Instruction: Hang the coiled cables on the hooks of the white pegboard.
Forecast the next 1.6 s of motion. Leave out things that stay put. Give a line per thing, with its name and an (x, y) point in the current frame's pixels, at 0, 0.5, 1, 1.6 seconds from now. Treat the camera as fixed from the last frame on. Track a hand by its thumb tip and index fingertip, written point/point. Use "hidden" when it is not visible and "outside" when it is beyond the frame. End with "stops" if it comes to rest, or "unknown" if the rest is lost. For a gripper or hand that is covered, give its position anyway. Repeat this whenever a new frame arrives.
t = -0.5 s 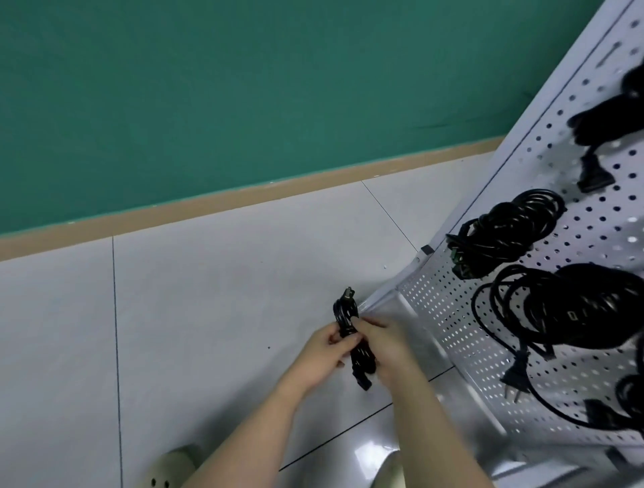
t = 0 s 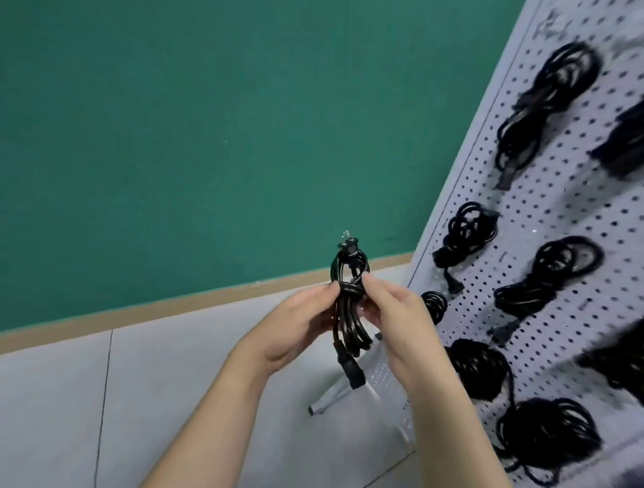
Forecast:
coiled black power cable: (349, 305) outside outside outside
left hand: (340, 286)/(364, 299) outside outside outside
right hand: (361, 279)/(344, 292) outside outside outside

